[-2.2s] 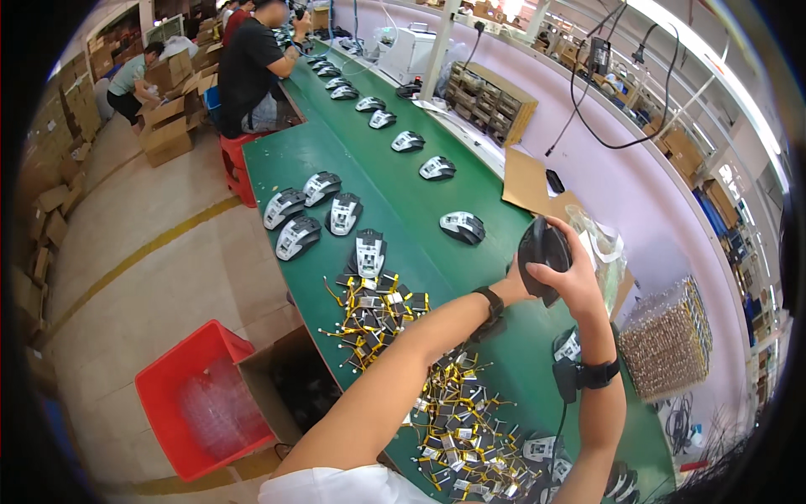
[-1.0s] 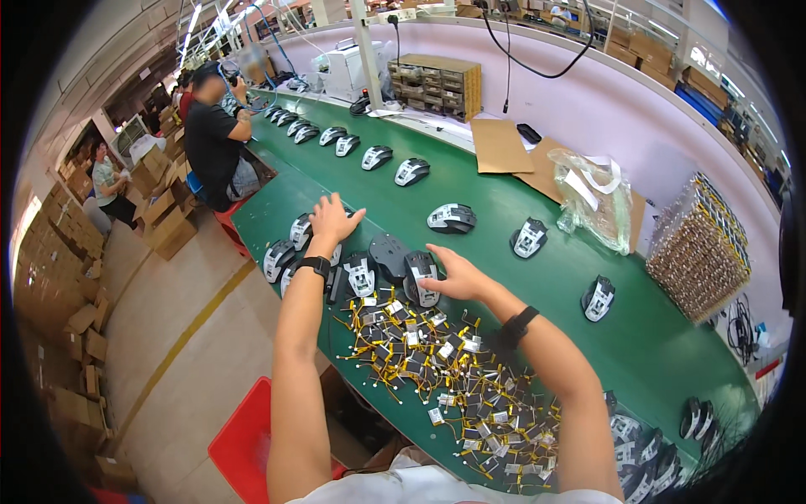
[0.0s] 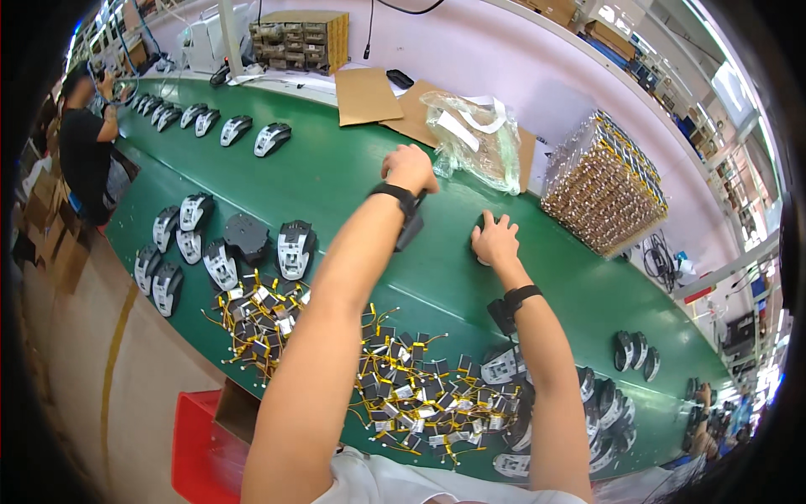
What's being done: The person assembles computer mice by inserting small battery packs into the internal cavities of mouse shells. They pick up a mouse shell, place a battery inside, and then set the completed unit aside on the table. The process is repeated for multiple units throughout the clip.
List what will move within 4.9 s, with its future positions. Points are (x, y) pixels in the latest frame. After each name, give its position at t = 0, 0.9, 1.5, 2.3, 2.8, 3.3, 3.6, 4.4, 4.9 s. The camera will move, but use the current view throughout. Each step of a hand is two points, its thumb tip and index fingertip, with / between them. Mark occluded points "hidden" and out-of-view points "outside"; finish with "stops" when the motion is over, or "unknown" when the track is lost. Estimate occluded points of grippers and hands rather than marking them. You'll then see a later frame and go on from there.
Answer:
black and silver mouse shell: (272, 139) (272, 139) (272, 139) (272, 139) (272, 139) (272, 139) (294, 140) (340, 161) (396, 330)
black and silver mouse shell: (405, 176) (409, 177) (175, 265) (193, 279) stops
black and silver mouse shell: (422, 184) (402, 152) (192, 295) (193, 316) (194, 330) stops
black and silver mouse shell: (486, 239) (447, 193) (216, 260) (235, 269) stops
left hand: (432, 193)/(407, 156) (419, 168)/(381, 134) (199, 277)/(161, 254) (199, 239)/(171, 225) (159, 297)/(157, 301) (190, 182)/(185, 174) (285, 153)/(267, 128) (344, 169)/(326, 147) (378, 318)/(400, 272)
right hand: (477, 231)/(488, 215) (441, 176)/(439, 161) (202, 260)/(183, 238) (430, 290)/(426, 272) (506, 309)/(498, 279) (510, 369)/(509, 359) (525, 411)/(524, 403) (478, 449)/(485, 433) (441, 330)/(443, 323)

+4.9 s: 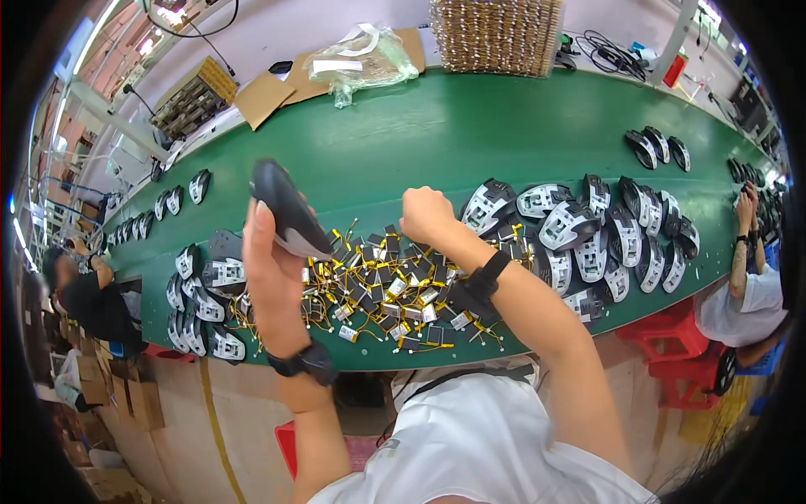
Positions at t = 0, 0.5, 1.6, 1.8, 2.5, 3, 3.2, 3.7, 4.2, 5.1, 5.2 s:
black and silver mouse shell: (290, 212) (340, 272) (385, 268) (395, 275) (405, 269) (412, 267) (411, 268) (399, 269) (388, 271) (400, 282) (404, 285)
small battery pack with wires: hidden (398, 220) (454, 304) hidden hidden hidden hidden hidden hidden hidden hidden
left hand: (261, 207)/(285, 176) (307, 275)/(324, 251) (351, 282)/(387, 240) (368, 281)/(401, 252) (373, 277)/(414, 254) (380, 270)/(420, 250) (379, 272)/(417, 249) (375, 279)/(415, 250) (365, 302)/(407, 246) (385, 304)/(432, 264) (390, 301)/(438, 269)
right hand: (412, 221)/(413, 215) (399, 213)/(395, 205) (450, 298)/(452, 293) (440, 314)/(431, 296) (448, 310)/(432, 289) (458, 309)/(438, 292) (454, 303)/(434, 287) (449, 311)/(433, 294) (433, 318)/(428, 305) (440, 319)/(431, 327) (441, 321)/(435, 329)

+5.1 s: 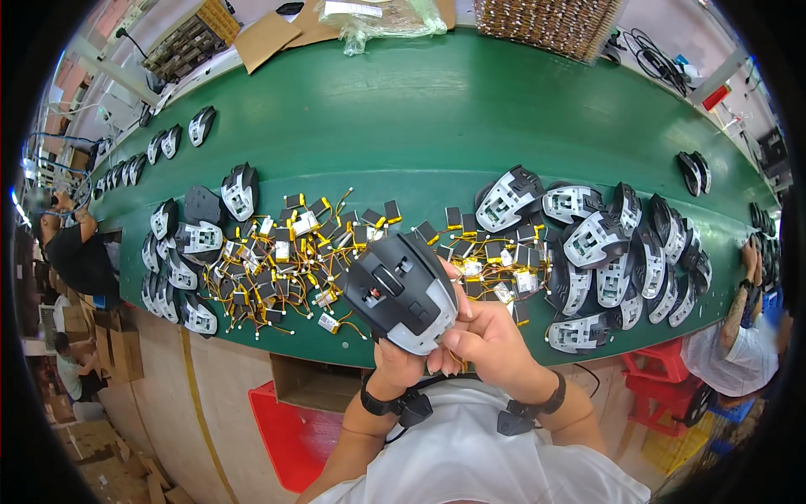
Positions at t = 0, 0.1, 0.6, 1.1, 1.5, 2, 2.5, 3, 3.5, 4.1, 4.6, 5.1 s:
black and silver mouse shell: (402, 291) (407, 295) (388, 265) (399, 291) (391, 282) (393, 274) (401, 275) (423, 284) (394, 288) (388, 283) (378, 275) (389, 274)
small battery pack with wires: hidden hidden (490, 290) (457, 280) (491, 278) (429, 302) (438, 304) (445, 310) (427, 313) (426, 304) (412, 299) (422, 301)
left hand: (381, 324)/(443, 268) (388, 321)/(449, 274) (357, 296)/(402, 233) (370, 324)/(417, 248) (380, 315)/(375, 221) (357, 281)/(402, 226) (377, 287)/(411, 230) (398, 294)/(438, 249) (355, 304)/(397, 231) (357, 306)/(381, 233) (332, 284)/(391, 240) (342, 277)/(397, 230)
right hand: (441, 332)/(430, 339) (443, 333)/(433, 340) (498, 286)/(489, 276) (468, 284)/(456, 266) (488, 296)/(499, 271) (459, 328)/(439, 304) (464, 331)/(444, 313) (452, 325)/(472, 311) (458, 330)/(453, 295) (436, 316)/(447, 311) (433, 343)/(415, 316) (443, 327)/(425, 311)

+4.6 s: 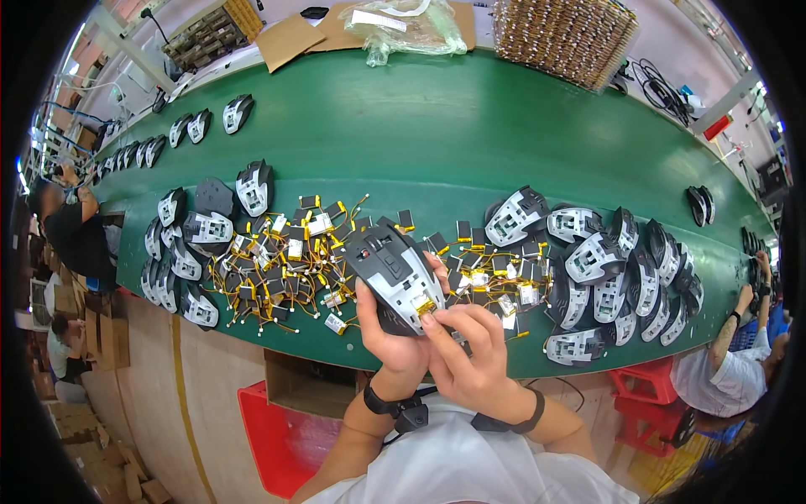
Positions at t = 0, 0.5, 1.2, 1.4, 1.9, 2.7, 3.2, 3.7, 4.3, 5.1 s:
black and silver mouse shell: (395, 277) (405, 277) (408, 279) (420, 286) (420, 215) (410, 116) stops
black and silver mouse shell: (237, 113) (237, 113) (237, 113) (237, 113) (237, 113) (258, 103) (258, 72) (395, 292) (446, 270) (420, 271)
small battery pack with wires: (423, 304) (432, 306) (433, 307) (436, 315) (424, 239) (418, 123) stops
small battery pack with wires: hidden hidden hidden hidden hidden hidden (553, 304) (548, 262) (498, 292) (492, 317)
left hand: (349, 283)/(408, 245) (359, 278)/(414, 237) (365, 277)/(419, 241) (370, 274)/(430, 244) (373, 177)/(428, 175) (276, 93)/(241, 102) (256, 43)/(278, 49) (350, 273)/(405, 249) (434, 275)/(412, 232) (416, 277)/(431, 238)
right hand: (440, 347)/(427, 319) (451, 332)/(438, 314) (457, 330)/(443, 311) (453, 324)/(462, 267) (494, 305)/(492, 238) (525, 328)/(528, 306) (537, 291)/(541, 281) (527, 255)/(530, 249) (507, 280)/(488, 267) (478, 313)/(486, 303)

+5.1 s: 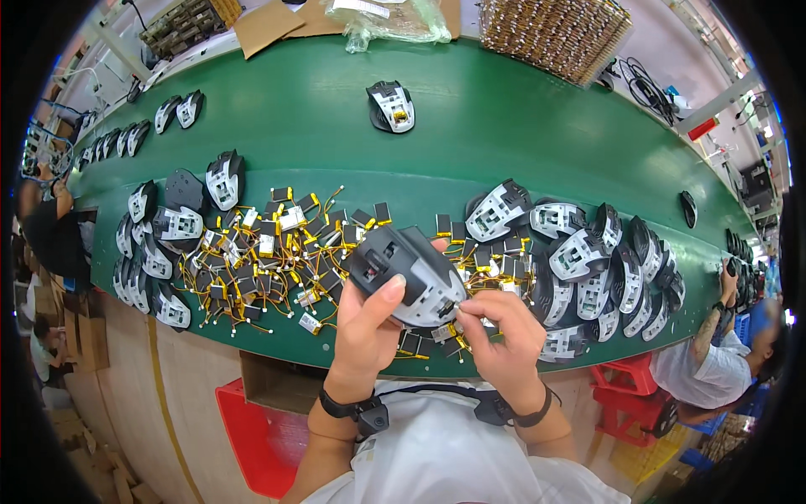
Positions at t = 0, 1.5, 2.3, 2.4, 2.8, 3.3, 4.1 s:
black and silver mouse shell: (405, 276) (418, 291) (414, 286) (409, 286) (405, 278) (396, 281) (382, 285)
small battery pack with wires: (476, 318) hidden hidden hidden hidden (500, 295) (433, 303)
left hand: (397, 278)/(412, 234) (370, 250)/(423, 231) (361, 251)/(419, 235) (354, 252)/(414, 233) (345, 259)/(402, 220) unknown
right hand: (461, 313)/(470, 303) (476, 354)/(459, 326) (468, 340)/(453, 313) (464, 348)/(448, 316) (460, 342)/(445, 319) (501, 306)/(496, 276) (436, 308)/(446, 304)

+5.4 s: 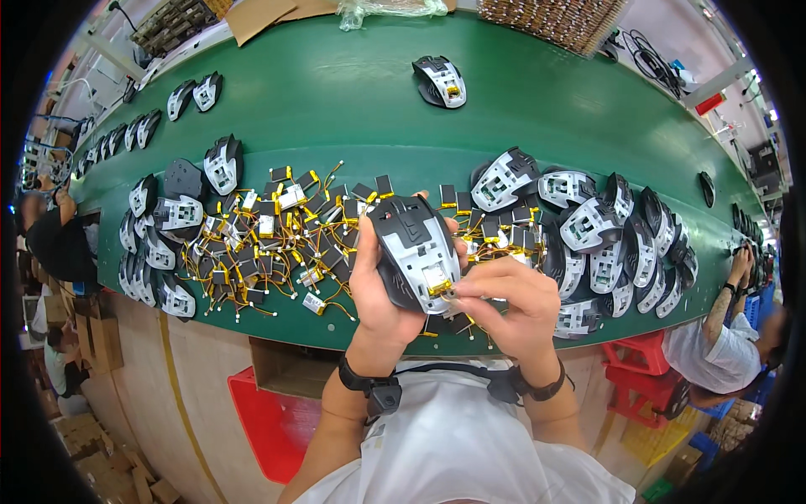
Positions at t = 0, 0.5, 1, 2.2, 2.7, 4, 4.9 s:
black and silver mouse shell: (416, 253) (408, 252) (395, 250) (428, 266) (429, 266) (417, 273) (412, 268)
small battery pack with wires: (436, 280) (435, 277) (429, 272) (447, 299) (456, 304) (454, 311) (449, 312)
left hand: (357, 219)/(422, 195) (345, 226)/(409, 195) (331, 228)/(395, 201) (368, 221)/(447, 206) (359, 236)/(440, 196) (338, 272)/(412, 198) (333, 275)/(411, 189)
right hand: (453, 304)/(458, 284) (441, 298)/(452, 283) (448, 309)/(439, 286) (454, 303)/(460, 247) (468, 324)/(469, 217) (460, 326)/(460, 224) (458, 321)/(458, 219)

